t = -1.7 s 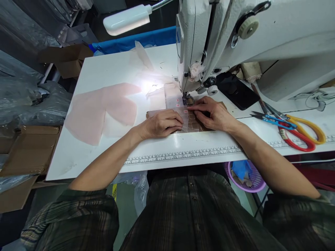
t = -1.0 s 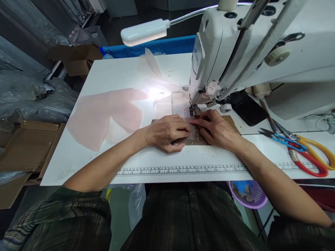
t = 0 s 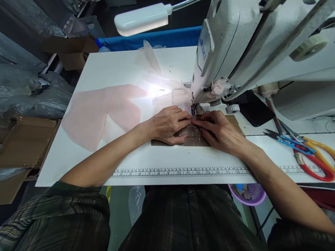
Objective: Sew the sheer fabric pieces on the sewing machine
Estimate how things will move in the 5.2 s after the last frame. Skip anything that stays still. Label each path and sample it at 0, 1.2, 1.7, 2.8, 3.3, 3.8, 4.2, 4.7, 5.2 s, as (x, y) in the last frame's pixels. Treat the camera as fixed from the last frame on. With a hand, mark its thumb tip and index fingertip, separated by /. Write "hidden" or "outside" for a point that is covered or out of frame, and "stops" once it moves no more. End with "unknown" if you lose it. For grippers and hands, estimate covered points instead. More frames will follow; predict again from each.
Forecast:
sheer pink fabric piece: (174, 102) (172, 96) (176, 95) (158, 74) (154, 73) (160, 72) (161, 68) stops
left hand: (186, 134)/(191, 125) (187, 129)/(190, 113) (184, 88)/(176, 96) (154, 82)/(153, 83) (131, 82)/(135, 80) (152, 71)/(150, 73) (96, 93)/(95, 95) (81, 103)/(85, 99) (89, 106)/(97, 106)
right hand: (201, 130)/(190, 123) (207, 122)/(207, 118) (213, 118)/(210, 119) (211, 118)/(206, 116) (210, 119)/(205, 117) (211, 119)/(206, 119) (210, 122)/(206, 120) unknown

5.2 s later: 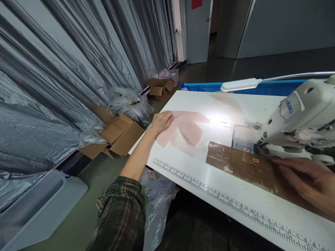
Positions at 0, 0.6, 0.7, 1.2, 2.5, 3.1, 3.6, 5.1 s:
sheer pink fabric piece: (178, 125) (236, 208) (239, 195) (244, 163) (233, 160) (232, 159) (231, 158) (234, 158)
left hand: (172, 117)/(174, 118) (257, 187)/(244, 177) (245, 164)/(231, 157) (231, 141)/(228, 133) (231, 154)/(227, 139) (230, 150)/(224, 137) (231, 151)/(226, 138) (247, 163)/(248, 157)
right hand: (279, 169)/(271, 165) (287, 249)/(253, 216) (304, 222)/(263, 199) (283, 166)/(297, 174) (265, 167)/(249, 157) (267, 170)/(249, 162) (266, 170)/(248, 162) (266, 180)/(247, 173)

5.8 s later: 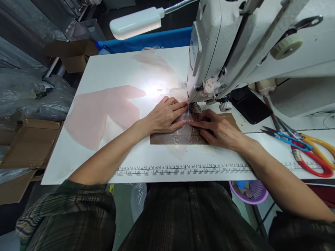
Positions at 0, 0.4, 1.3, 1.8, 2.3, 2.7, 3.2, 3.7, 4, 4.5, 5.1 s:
sheer pink fabric piece: (179, 125) (179, 124) (179, 117) (178, 114) (180, 111) (179, 112) (178, 115) (178, 110) (179, 110) (176, 105) (175, 102)
left hand: (185, 123)/(188, 110) (187, 123)/(189, 110) (186, 132)/(189, 123) (186, 125)/(187, 114) (184, 118)/(186, 104) (185, 137)/(187, 134) (187, 132)/(185, 132) (187, 133)/(187, 134) (186, 135)/(188, 135) (183, 138)/(188, 134) (183, 135)/(189, 124)
right hand: (200, 129)/(188, 126) (200, 128)/(187, 126) (199, 128)/(188, 122) (200, 128)/(188, 123) (204, 122)/(193, 114) (207, 118)/(197, 114) (192, 138)/(190, 136) (200, 124)/(191, 117) (199, 127)/(188, 122) stops

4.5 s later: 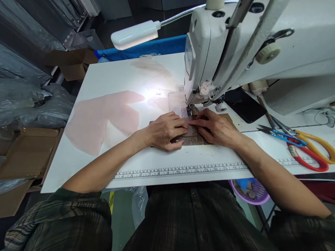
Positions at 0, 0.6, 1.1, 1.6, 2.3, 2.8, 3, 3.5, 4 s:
sheer pink fabric piece: (175, 108) (173, 105) (171, 102) (169, 98) (167, 96) (166, 92) (161, 89) (155, 79) (157, 79)
left hand: (183, 140)/(187, 136) (183, 137)/(188, 126) (182, 134)/(188, 120) (182, 131)/(187, 116) (184, 126)/(185, 109) (170, 72)/(167, 84) (160, 74)/(159, 67) (147, 78)/(144, 68) (151, 84)/(150, 83)
right hand: (198, 128)/(187, 125) (197, 129)/(187, 123) (199, 127)/(189, 120) (202, 115)/(200, 122) (210, 125)/(204, 118) (208, 127)/(201, 118) stops

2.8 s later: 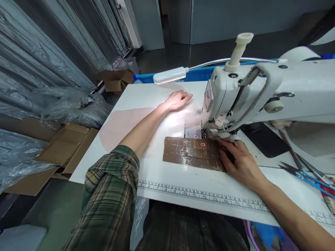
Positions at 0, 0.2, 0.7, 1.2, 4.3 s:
sheer pink fabric piece: (184, 112) (180, 108) (176, 100) stops
left hand: (191, 96)/(187, 105) (182, 97)/(181, 91) (170, 99)/(170, 91) (173, 103)/(172, 103) (222, 196)/(231, 169)
right hand: (221, 152)/(216, 142) (221, 152)/(215, 141) (220, 153)/(215, 142) (220, 154)/(214, 143) (192, 184)/(184, 167)

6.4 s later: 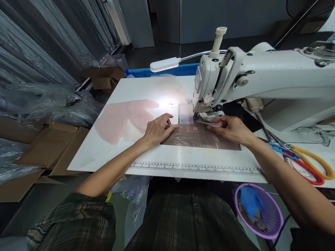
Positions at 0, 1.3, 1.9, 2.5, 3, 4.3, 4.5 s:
sheer pink fabric piece: (189, 137) (181, 134) (179, 133) (178, 128) (178, 130) stops
left hand: (177, 126)/(173, 120) (174, 126)/(168, 114) (171, 125)/(169, 112) (185, 113)/(187, 111) (188, 108)/(190, 105) (183, 157)/(187, 158) (181, 150)/(184, 152)
right hand: (206, 128)/(211, 126) (200, 133)/(191, 128) (198, 136)/(191, 131) (200, 137)/(191, 133) (199, 137)/(191, 132) (204, 134)/(192, 130) (201, 135)/(191, 130)

